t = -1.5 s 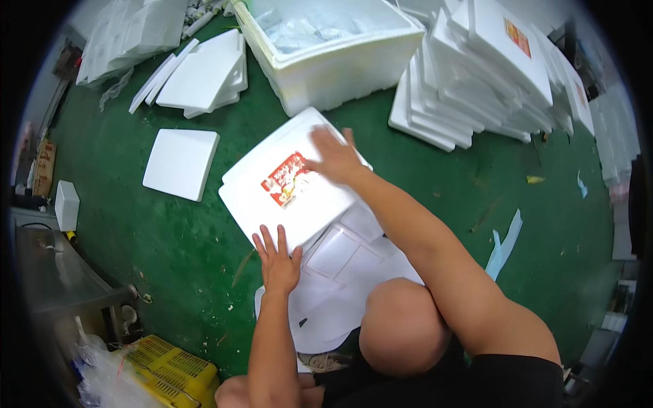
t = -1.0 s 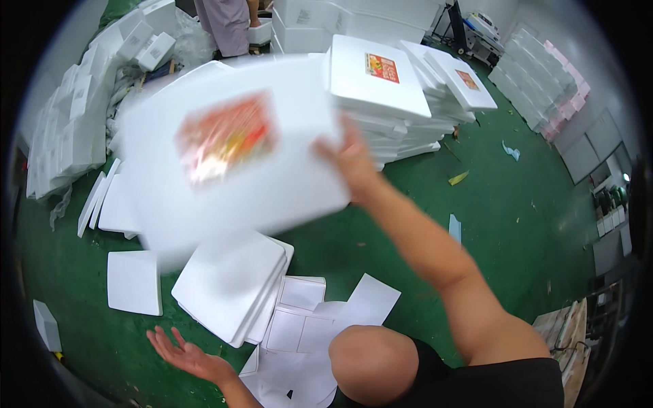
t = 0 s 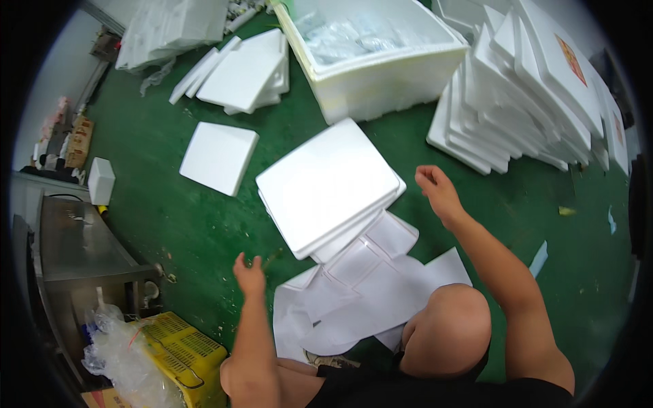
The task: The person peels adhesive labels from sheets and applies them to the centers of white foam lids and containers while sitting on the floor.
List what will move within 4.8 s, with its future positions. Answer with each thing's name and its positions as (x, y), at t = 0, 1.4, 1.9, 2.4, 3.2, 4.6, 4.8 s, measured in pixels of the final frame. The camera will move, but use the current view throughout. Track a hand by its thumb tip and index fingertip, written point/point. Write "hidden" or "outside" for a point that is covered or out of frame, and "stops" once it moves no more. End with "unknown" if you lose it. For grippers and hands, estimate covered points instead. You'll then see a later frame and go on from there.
white foam lid: (193, 75) (193, 75) (214, 61) (200, 51) (243, 67) (309, 142) (300, 168)
white foam lid: (212, 67) (212, 67) (220, 67) (209, 55) (197, 76) (332, 145) (345, 168)
white foam lid: (243, 71) (243, 71) (243, 71) (243, 71) (260, 81) (391, 157) (397, 178)
left hand: (255, 256)/(242, 254) (176, 108)/(171, 89) (194, 86)/(192, 76) (181, 81)/(175, 64) (231, 71)/(227, 60) (344, 217)/(358, 171) (349, 257)/(359, 218)
right hand: (417, 177)/(417, 172) (284, 144)/(288, 145) (279, 165)/(282, 163) (271, 166)/(276, 165) (301, 75)/(287, 89) (386, 225)/(370, 194) (379, 246)/(362, 219)

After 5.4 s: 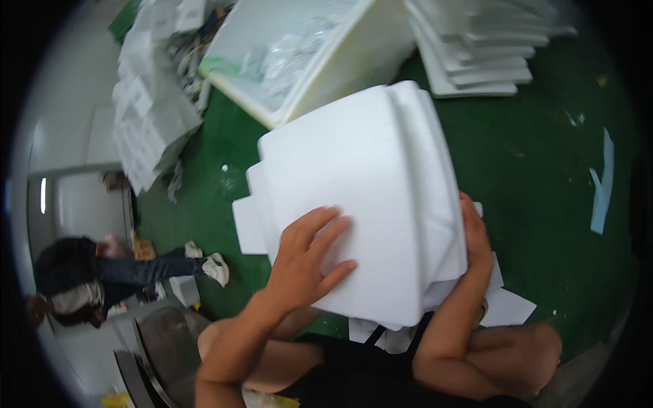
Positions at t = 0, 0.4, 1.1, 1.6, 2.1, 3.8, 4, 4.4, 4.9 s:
white foam lid: (250, 224) (255, 229) (272, 228) (160, 201) (325, 189) (321, 169) stops
white foam lid: (342, 204) (405, 194) (361, 208) (361, 208) (361, 208) hidden hidden hidden hidden
white foam lid: (428, 204) (313, 228) (288, 216) (288, 216) (288, 216) hidden hidden hidden hidden
left hand: (340, 261)/(338, 225) (231, 231)/(228, 233) (250, 251)/(242, 252) (157, 235)/(163, 220) (256, 228)/(255, 184) unknown
right hand: (463, 200)/(454, 192) (474, 191)/(458, 189) (351, 181)/(342, 123) (313, 234)/(318, 187) (438, 241)/(488, 197) unknown

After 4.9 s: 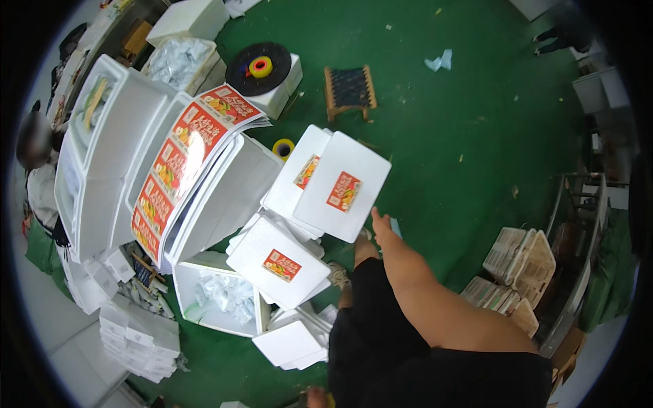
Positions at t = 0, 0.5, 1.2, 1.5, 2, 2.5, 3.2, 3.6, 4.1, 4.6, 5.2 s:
white foam lid with red label: (343, 189) (321, 180) (310, 192) (301, 189) stops
bundle of red label sheets: (186, 158) (186, 158) (186, 158) (186, 158) (186, 158) (162, 185) (135, 155) (160, 349) (289, 369) (409, 389) (414, 388)
left hand: (320, 387)/(314, 386) (355, 277)/(340, 275) (374, 310)/(359, 309) (390, 339)/(382, 338) (373, 318)/(370, 318) (358, 324)/(355, 324) (350, 329)/(346, 329) (292, 355)/(278, 344) (331, 384)/(307, 372) (389, 398)/(397, 391) (398, 394)/(392, 387)
right hand: (372, 207)/(386, 212) (327, 209)/(350, 202) (328, 218)/(338, 211) (248, 170)/(248, 155) (217, 184)/(189, 185) (185, 179)/(162, 182) (124, 146)/(96, 160) (159, 378)/(113, 368) (340, 385)/(301, 377) (452, 374)/(439, 387) (415, 389)/(408, 384)

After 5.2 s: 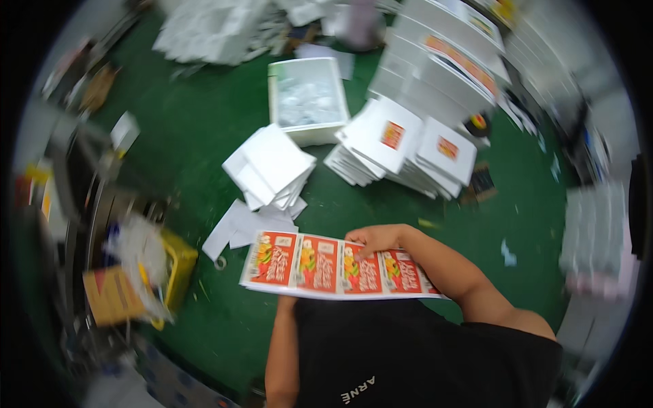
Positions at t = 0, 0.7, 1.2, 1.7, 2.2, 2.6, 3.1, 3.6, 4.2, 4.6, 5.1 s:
bundle of red label sheets: (342, 267) (340, 241) (343, 219) (344, 202) stops
single sheet of red labels: hidden hidden hidden (303, 196) (265, 178) (260, 201) (260, 203) (265, 213) (267, 216) (269, 216) (275, 220)
red fruit label: hidden hidden hidden hidden (268, 170) (262, 206) (262, 206) (310, 138) (269, 144) (279, 154) (279, 151)
left hand: (301, 263)/(300, 255) (189, 337)/(194, 340) (268, 225)/(273, 218) (267, 199)/(274, 186) (261, 197)/(261, 186) (258, 198)/(256, 191) (258, 197)/(258, 189) (258, 215)/(264, 209) (258, 219)/(265, 213) (260, 222)/(263, 216) (265, 225)/(271, 218)
right hand: (356, 261)/(350, 255) (347, 237)/(351, 232) (354, 223)/(358, 226) (310, 204)/(319, 196) (265, 190)/(268, 175) (258, 192)/(258, 186) (262, 188)/(260, 187) (304, 152)/(303, 148) (281, 145)/(280, 145) (287, 158)/(286, 153) (260, 162)/(263, 145)

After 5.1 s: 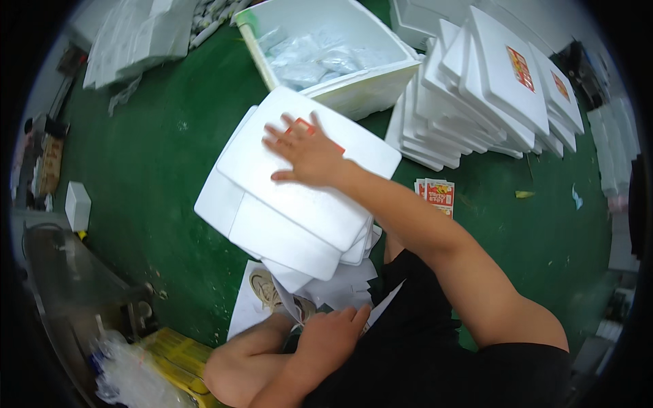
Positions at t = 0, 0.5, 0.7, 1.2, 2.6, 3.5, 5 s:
white foam lid: (306, 168) (305, 160) (308, 166) (497, 60) (521, 61) stops
white foam lid: (284, 243) (284, 243) (284, 243) (284, 243) (304, 183) (332, 190) (332, 190)
single sheet of red labels: (372, 308) (365, 318) (369, 318) (387, 313) (425, 307) (199, 271) (257, 245)
red fruit label: (311, 138) (313, 146) (303, 155) (514, 49) (528, 54) stops
red fruit label: hidden hidden hidden hidden hidden (178, 272) (413, 106)
left hand: (356, 329)/(361, 308) (351, 328)/(364, 304) (347, 320)/(358, 304) (364, 327)/(372, 307) (384, 341)/(368, 333) (149, 314)/(154, 283) (249, 285)/(223, 266)
right hand: (273, 179)/(266, 138) (320, 151)/(342, 115) (339, 149)/(361, 128) (546, 80)/(547, 79) (306, 128)/(303, 94) (321, 201)/(308, 194) (452, 115)/(443, 106)

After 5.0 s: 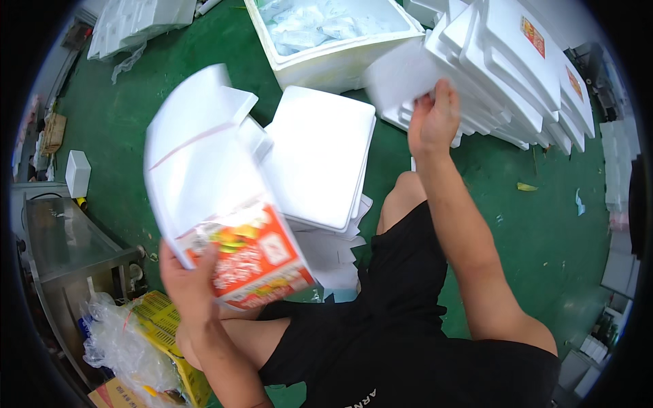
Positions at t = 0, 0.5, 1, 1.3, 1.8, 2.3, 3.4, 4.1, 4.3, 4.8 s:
white foam lid: (318, 155) (318, 155) (327, 152) (321, 147) (334, 147) (529, 46) stops
single sheet of red labels: (225, 204) (213, 216) (229, 190) (215, 188) (224, 180) (236, 173) (295, 259) (234, 196) (162, 225) (200, 244)
red fruit label: (403, 73) (310, 155) (324, 146) (312, 145) (324, 145) (539, 36) stops
red fruit label: (243, 250) (240, 250) (250, 230) (235, 229) (237, 218) (253, 224) (314, 263) (348, 114) (380, 63) (321, 172)
left hand: (213, 244)/(191, 224) (202, 251)/(175, 229) (216, 230)/(187, 204) (193, 226)/(169, 200) (196, 218)/(173, 188) (212, 221)/(190, 187) (305, 248)/(296, 236) (216, 242)/(207, 229) (132, 245)/(126, 237) (148, 252)/(138, 243)
right hand: (444, 83)/(434, 74) (300, 158)/(297, 130) (354, 150)/(368, 140) (350, 138)/(374, 121) (372, 130)/(386, 113) (581, 96)/(587, 108) (299, 240)/(292, 222) (392, 103)/(383, 101) (385, 108)/(379, 98) (317, 181)/(308, 154)

